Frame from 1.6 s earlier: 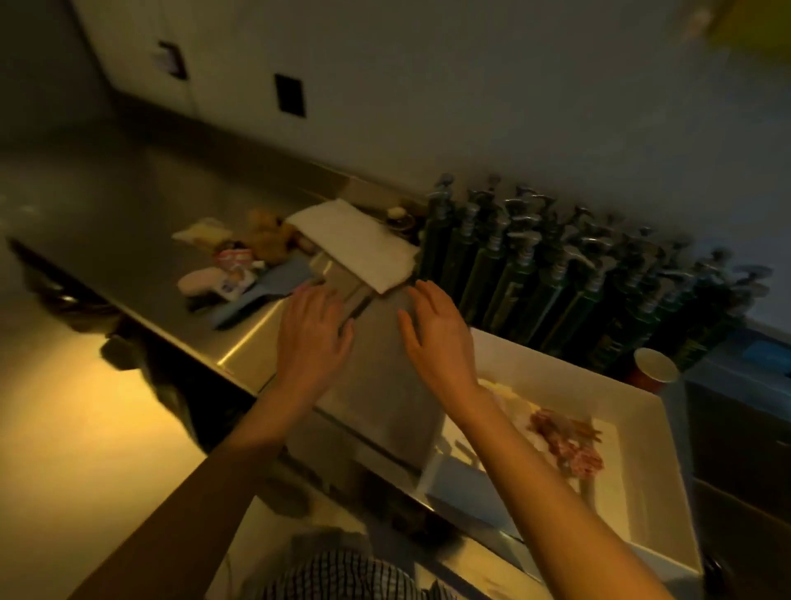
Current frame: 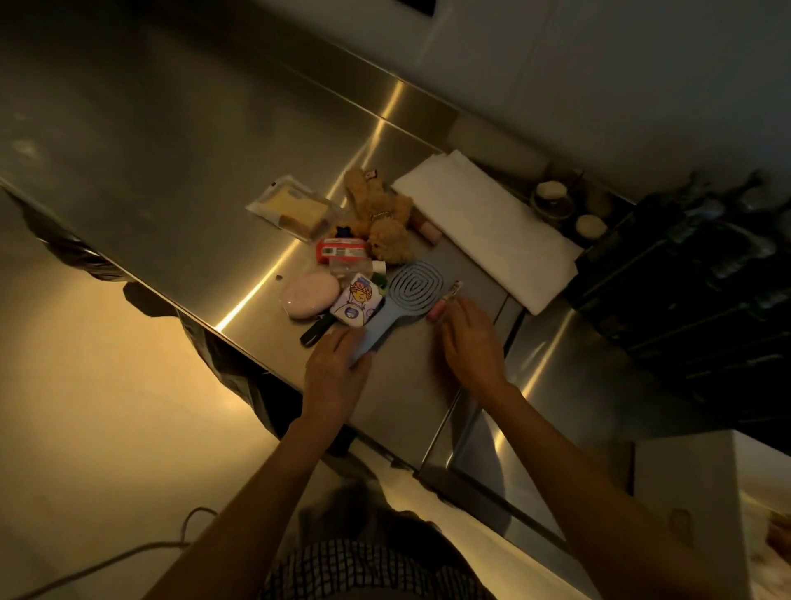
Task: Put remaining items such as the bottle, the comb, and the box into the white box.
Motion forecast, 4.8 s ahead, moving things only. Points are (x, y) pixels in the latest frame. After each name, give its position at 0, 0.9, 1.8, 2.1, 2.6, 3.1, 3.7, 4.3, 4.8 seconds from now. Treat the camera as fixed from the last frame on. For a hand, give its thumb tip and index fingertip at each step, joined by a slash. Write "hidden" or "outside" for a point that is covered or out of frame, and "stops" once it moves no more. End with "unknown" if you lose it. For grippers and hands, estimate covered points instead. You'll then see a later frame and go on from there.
blue hairbrush: (398, 303) (412, 273) (507, 277) (578, 292) outside outside outside outside outside
pink lip gloss tube: (445, 301) (458, 313) (623, 295) (697, 322) outside outside outside outside outside
left hand: (370, 355)/(361, 330) (406, 281)/(397, 257) (534, 236)/(521, 222) (615, 257)/(610, 234) outside outside outside outside outside
right hand: (447, 321)/(442, 311) (469, 333)/(475, 320) (618, 308)/(634, 293) (677, 326)/(695, 308) outside outside outside outside outside

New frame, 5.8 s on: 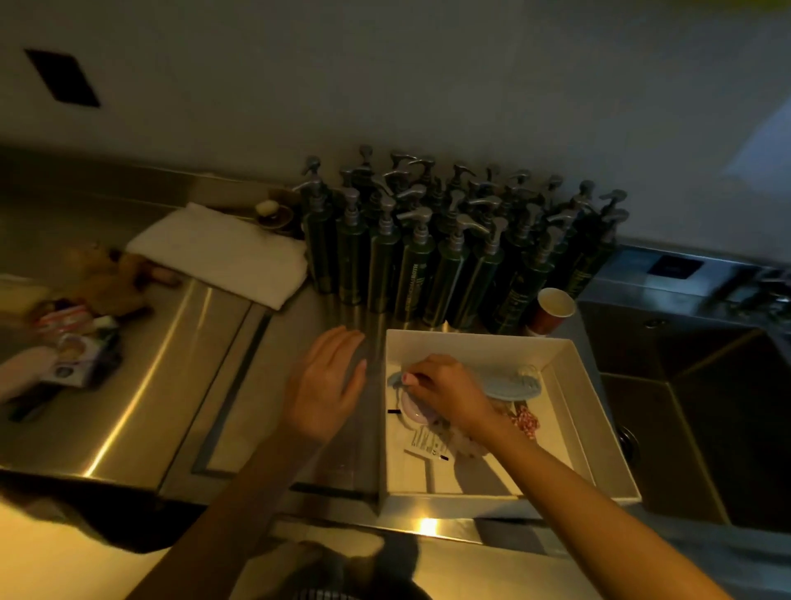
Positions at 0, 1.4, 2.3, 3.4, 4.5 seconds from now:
pink lip gloss tube: (410, 380) (432, 387) stops
pink oval case: (22, 372) (22, 372) (25, 366) (34, 278) (443, 355)
small printed tissue pack: (72, 360) hidden (51, 358) (102, 259) (562, 362)
left hand: (360, 361)/(355, 339) (67, 381)/(44, 359) (36, 392)/(13, 369) (57, 298)/(16, 254) (452, 389)/(434, 328)
right hand: (406, 378)/(406, 377) (159, 338)/(168, 317) (49, 382)/(81, 329) (115, 292)/(141, 232) (536, 387)/(568, 325)

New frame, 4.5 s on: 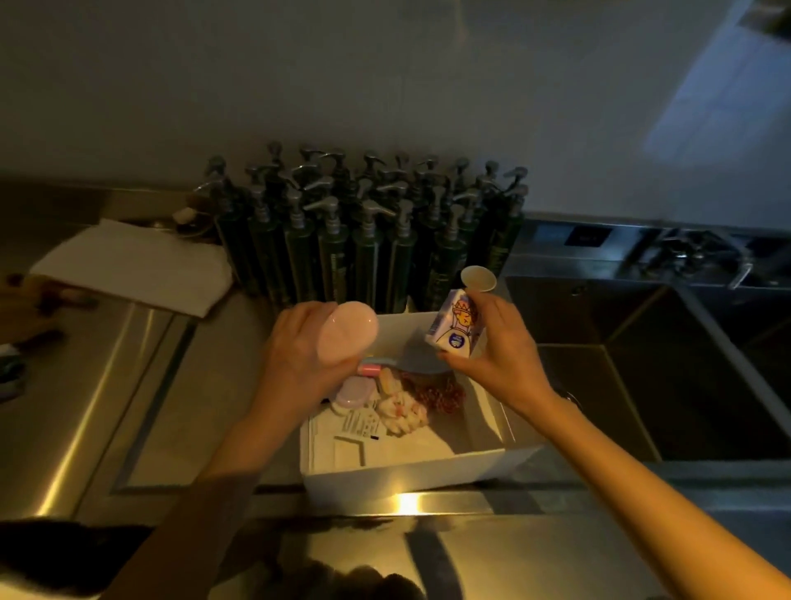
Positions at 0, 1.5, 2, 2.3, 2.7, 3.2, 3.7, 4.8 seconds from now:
pink oval case: (346, 333) (345, 364) (402, 404) (395, 405) (384, 405) (374, 410) hidden hidden
small printed tissue pack: (454, 323) (357, 450) (357, 450) (357, 450) (357, 450) (357, 450) hidden hidden
left hand: (361, 365)/(336, 308) (361, 391)/(335, 331) (411, 427)/(406, 371) (401, 427)/(396, 371) (392, 428)/(385, 370) (339, 375)/(321, 347) (70, 388)/(50, 361) outside
right hand: (440, 352)/(465, 290) (419, 337)/(417, 314) (474, 381)/(472, 360) (464, 390)/(471, 359) (465, 386)/(478, 349) (375, 329)/(385, 295) (142, 346)/(152, 306) outside

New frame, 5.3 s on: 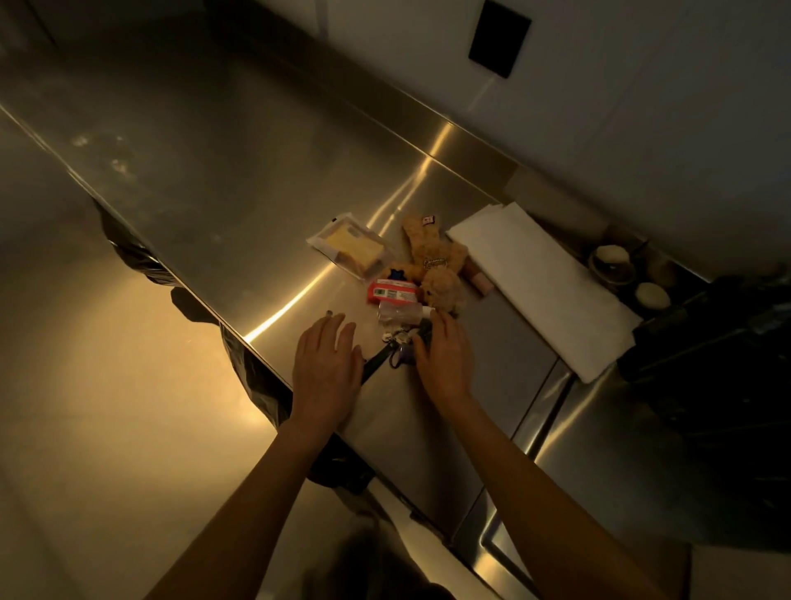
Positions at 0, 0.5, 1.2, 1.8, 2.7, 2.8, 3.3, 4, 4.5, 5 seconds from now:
keychain with dark green figure and strap: (402, 343) (406, 342) (435, 343) (484, 361) (509, 358) (537, 359) outside outside outside outside
small clear bottle with white cap: (405, 314) (405, 314) (409, 313) (414, 313) (444, 308) (470, 297) (737, 326) outside outside outside
left hand: (354, 349)/(347, 326) (366, 349)/(361, 326) (394, 337)/(396, 307) (411, 337)/(416, 311) (449, 321)/(446, 296) (474, 312)/(473, 288) (750, 364)/(765, 323) outside outside outside
right hand: (416, 334)/(436, 310) (411, 334)/(432, 324) (437, 334)/(457, 312) (496, 348)/(514, 327) (518, 346)/(539, 325) (543, 347)/(566, 325) outside outside outside outside

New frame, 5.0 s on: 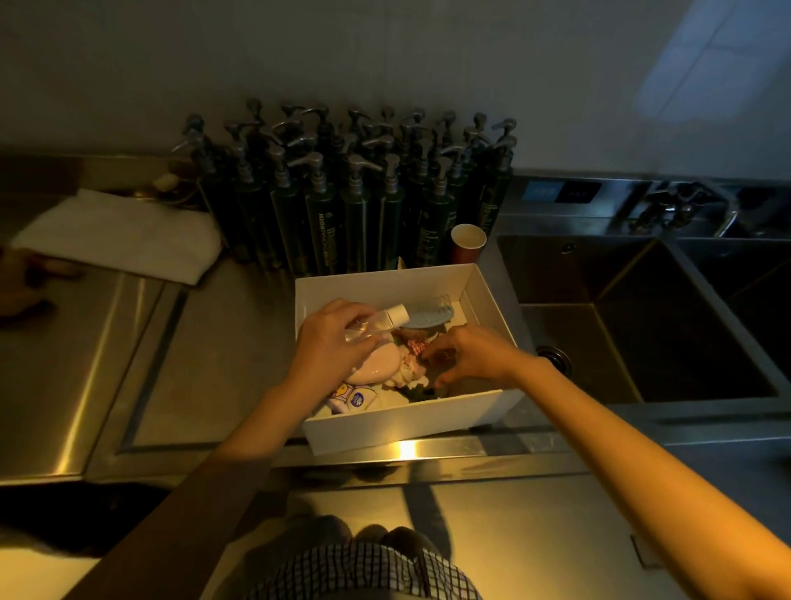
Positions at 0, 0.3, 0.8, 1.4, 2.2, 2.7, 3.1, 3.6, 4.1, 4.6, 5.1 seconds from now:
small clear bottle with white cap: (378, 324) (377, 311) (448, 346) (426, 372) stops
left hand: (382, 337)/(375, 311) (379, 322)/(373, 301) (453, 345)/(451, 334) (445, 341)/(448, 301) (177, 338)/(155, 317) (9, 402)/outside outside outside outside outside outside
right hand: (434, 380)/(420, 357) (437, 341)/(431, 294) (484, 327)/(497, 280) (476, 320)/(484, 282) (224, 315)/(238, 290) (53, 362)/(75, 340) outside outside outside outside outside

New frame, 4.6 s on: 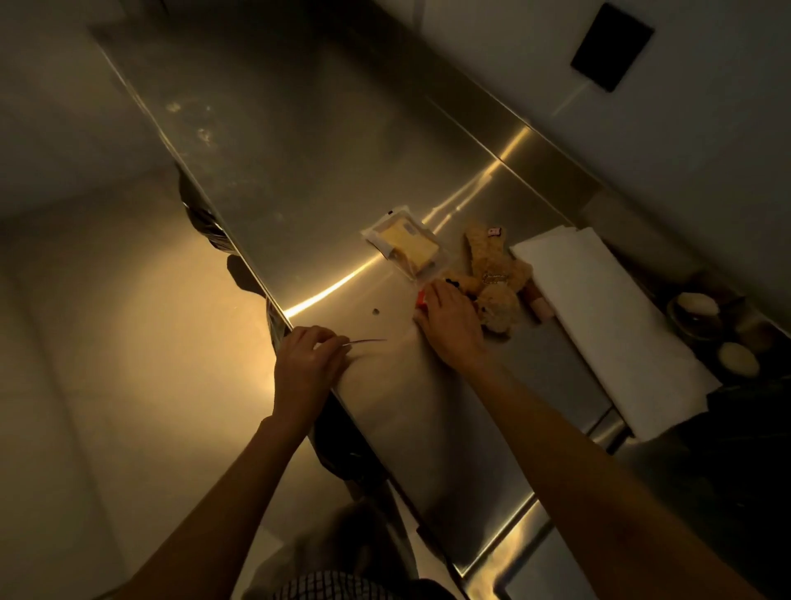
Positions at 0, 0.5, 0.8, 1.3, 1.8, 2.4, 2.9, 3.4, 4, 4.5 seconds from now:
thin purple tweezers: (356, 341) (353, 345) (361, 347) (410, 312) outside outside outside hidden hidden hidden
small red box: (426, 299) (435, 322) (433, 337) (487, 314) outside outside hidden outside outside outside
left hand: (343, 349)/(341, 341) (339, 354)/(336, 342) (346, 354)/(343, 344) (393, 316)/(391, 305) (718, 437)/(719, 419) outside outside outside outside outside
right hand: (417, 311)/(429, 282) (432, 332)/(436, 298) (425, 348)/(431, 313) (466, 324)/(488, 291) outside outside outside outside outside outside

